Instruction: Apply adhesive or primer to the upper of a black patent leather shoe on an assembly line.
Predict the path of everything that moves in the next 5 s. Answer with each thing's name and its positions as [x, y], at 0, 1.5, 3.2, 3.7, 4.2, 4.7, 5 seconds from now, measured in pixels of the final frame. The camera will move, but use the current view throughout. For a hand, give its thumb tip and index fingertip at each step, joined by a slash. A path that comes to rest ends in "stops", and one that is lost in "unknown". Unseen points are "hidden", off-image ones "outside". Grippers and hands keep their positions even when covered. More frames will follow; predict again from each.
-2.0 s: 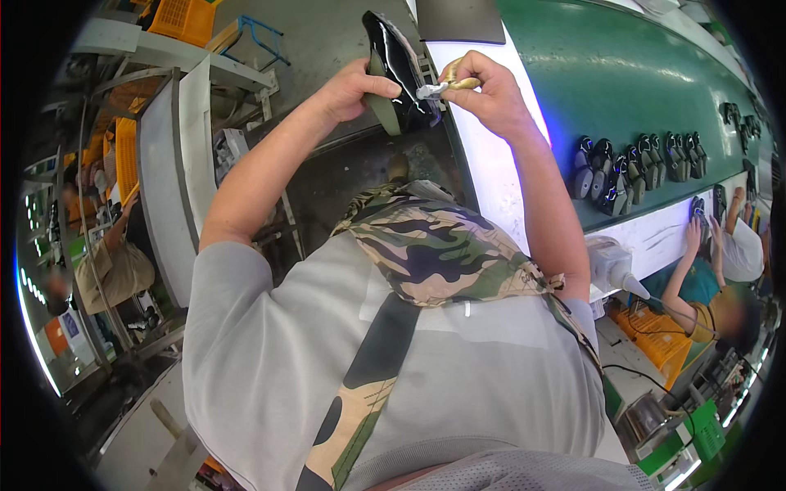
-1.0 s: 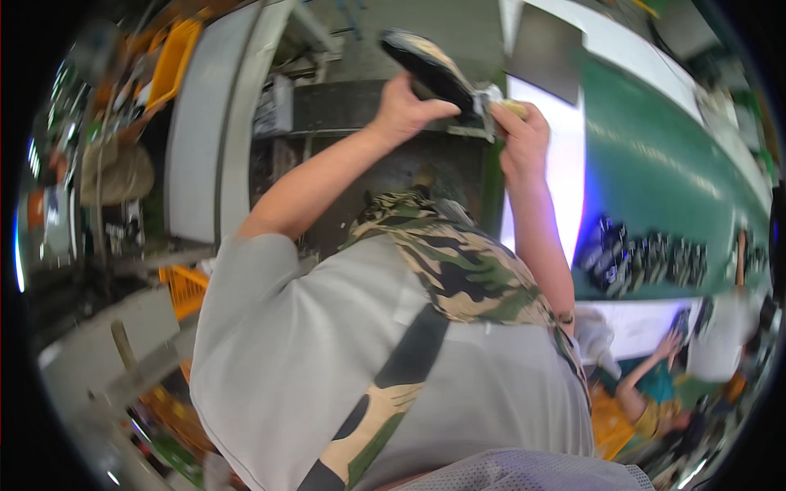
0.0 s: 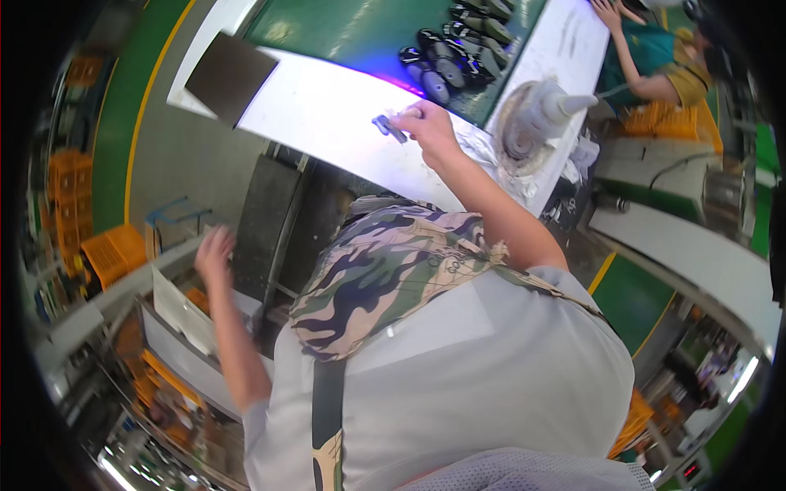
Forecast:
cloth-tipped applicator tool: [395, 124] [529, 162] [337, 120] [269, 131] [232, 176] [237, 192] [224, 200]
black patent leather shoe: [424, 74] [402, 64] [299, 177] [276, 183] [239, 227] [205, 242] [185, 268]
left hand: [223, 248]/[222, 240] [394, 79]/[402, 66] [312, 158]/[297, 129] [293, 212]/[283, 177] [257, 233]/[256, 201] [206, 236]/[206, 221] [202, 259]/[190, 245]
right hand: [387, 124]/[398, 119] [530, 161]/[533, 163] [337, 118]/[347, 105] [271, 133]/[276, 113] [238, 176]/[240, 162] [241, 194]/[242, 178] [222, 202]/[222, 189]

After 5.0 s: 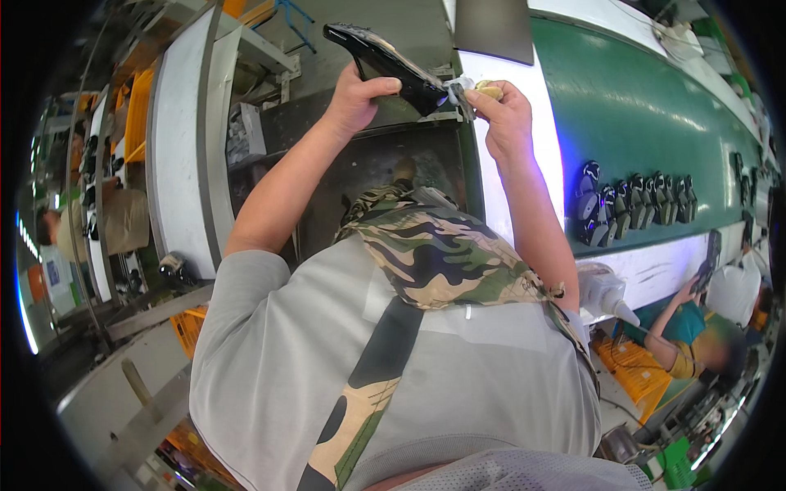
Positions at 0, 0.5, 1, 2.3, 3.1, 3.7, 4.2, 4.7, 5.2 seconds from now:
cloth-tipped applicator tool: [470, 93] [449, 90] [543, 167] [595, 281] [597, 284] [600, 287] [614, 211] [589, 171] [587, 128]
black patent leather shoe: [388, 69] [205, 102] hidden hidden hidden hidden hidden hidden hidden
black patent leather shoe: [588, 190] [588, 190] [588, 190] [578, 208] [585, 198] [593, 183] [587, 182] [559, 168] [527, 149]
left hand: [395, 84]/[396, 63] [189, 92]/[186, 89] [366, 62]/[371, 51] [577, 206]/[562, 187] [585, 207]/[578, 170] [589, 179]/[592, 179] [573, 201]/[602, 179] [546, 173]/[577, 152] [497, 172]/[523, 147]
right hand: [469, 93]/[480, 89] [454, 83]/[459, 78] [549, 169]/[554, 172] [597, 282]/[598, 285] [598, 287]/[598, 292] [603, 288]/[602, 293] [613, 214]/[619, 218] [595, 172]/[597, 171] [586, 134]/[600, 139]

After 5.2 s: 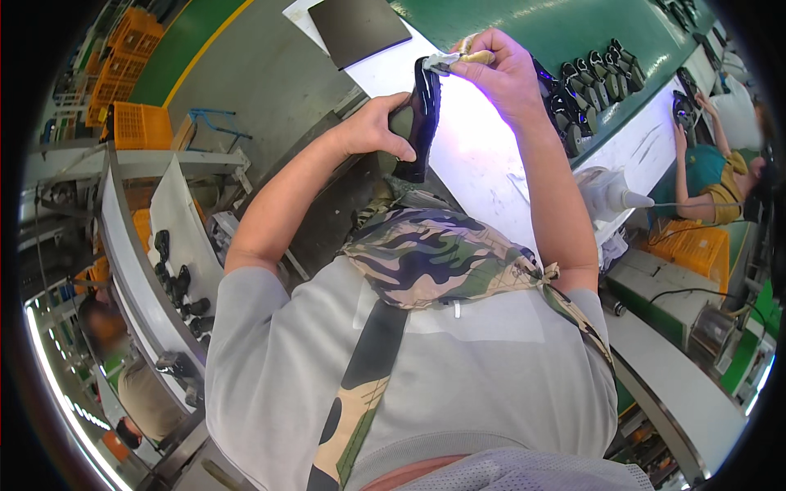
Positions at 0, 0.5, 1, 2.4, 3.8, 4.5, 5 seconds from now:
cloth-tipped applicator tool: [452, 60] [408, 110] [413, 105] [531, 145] [597, 135] [490, 72] [456, 46]
black patent leather shoe: [416, 119] [374, 113] [341, 113] hidden hidden hidden hidden
black patent leather shoe: [569, 123] [569, 123] [569, 123] [569, 123] [530, 101] [439, 95] [412, 99]
left hand: [410, 156]/[422, 117] [373, 120]/[384, 104] [341, 116]/[344, 99] [472, 97]/[465, 100] [539, 121]/[553, 96] [441, 94]/[453, 64] [396, 134]/[406, 103]
right hand: [455, 66]/[472, 60] [413, 117]/[425, 106] [413, 106]/[422, 99] [536, 144]/[540, 146] [598, 136]/[603, 139] [497, 74]/[505, 65] [457, 49]/[475, 47]

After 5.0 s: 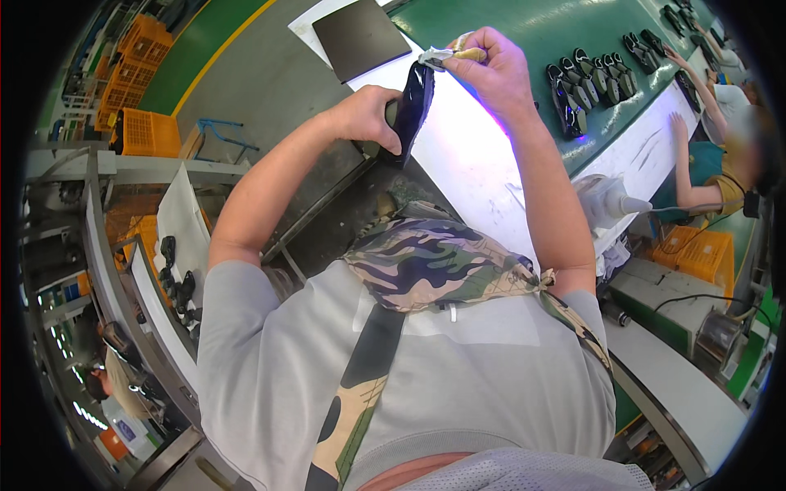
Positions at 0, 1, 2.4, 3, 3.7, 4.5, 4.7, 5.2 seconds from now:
cloth-tipped applicator tool: [447, 56] [424, 100] [435, 110] [589, 200] [596, 161] [534, 66] [534, 70] [553, 63]
black patent leather shoe: [409, 110] [348, 102] hidden hidden hidden hidden hidden hidden
black patent leather shoe: [518, 89] [518, 89] [518, 89] [513, 100] [531, 78] [498, 92] [503, 87] [504, 103]
left hand: [394, 144]/[403, 114] [349, 96]/[356, 84] [92, 178]/[81, 181] [512, 94]/[501, 97] [513, 86]/[523, 81] [490, 82]/[509, 57] [489, 91]/[507, 59] [470, 131]/[486, 107]
right hand: [448, 60]/[465, 57] [424, 100]/[435, 95] [443, 104]/[450, 105] [597, 197]/[599, 200] [602, 162]/[605, 162] [540, 67]/[550, 68] [539, 72]/[549, 72] [553, 67]/[561, 66]

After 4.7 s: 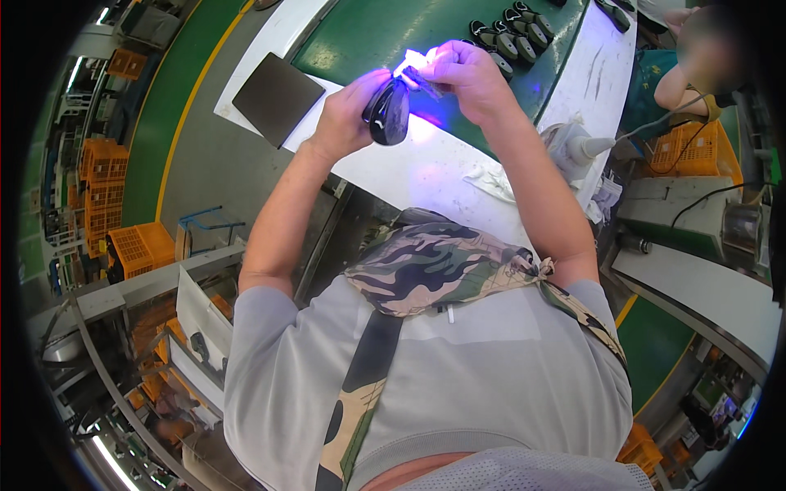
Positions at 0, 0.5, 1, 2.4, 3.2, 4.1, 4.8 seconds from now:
cloth-tipped applicator tool: [420, 70] [433, 53] [415, 86] [339, 152] [294, 171] [316, 157] [561, 236]
black patent leather shoe: [388, 112] [402, 123] [392, 134] [251, 200] [119, 397] hidden hidden
left hand: [390, 112]/[389, 74] [391, 158]/[399, 125] [389, 159]/[402, 135] [312, 186]/[281, 176] [139, 346]/[131, 350] [86, 138]/[84, 133] [480, 91]/[464, 97]
right hand: [425, 70]/[437, 63] [434, 58]/[444, 52] [418, 91]/[430, 82] [336, 145]/[341, 135] [296, 158]/[297, 157] [329, 147]/[337, 144] [569, 232]/[571, 237]

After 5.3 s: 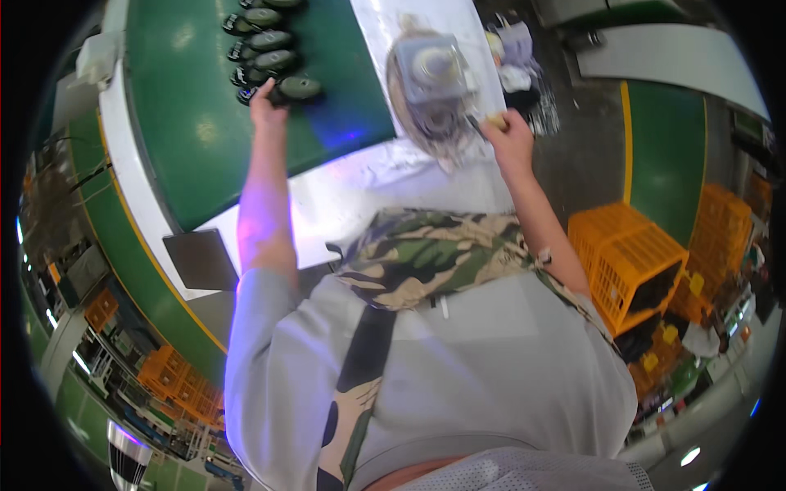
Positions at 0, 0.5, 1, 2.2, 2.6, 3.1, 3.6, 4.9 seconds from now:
cloth-tipped applicator tool: [481, 124] [440, 126] [452, 118] [284, 250] [261, 287] [246, 300] [276, 324] [297, 365]
black patent leather shoe: [282, 91] [274, 148] [264, 180] [298, 364] [286, 346] [296, 375] [289, 397] [353, 465]
left hand: [274, 79]/[276, 76] [291, 146]/[275, 153] [259, 160]/[267, 137] [286, 276]/[261, 287] [305, 286]/[269, 276] [307, 325]/[288, 300] [274, 334]/[274, 316] [338, 433]/[335, 431]
right hand: [483, 125]/[492, 125] [449, 133]/[446, 127] [460, 123]/[464, 115] [285, 254]/[279, 231] [265, 290]/[255, 275] [253, 299]/[247, 291] [282, 325]/[274, 316] [293, 366]/[290, 362]

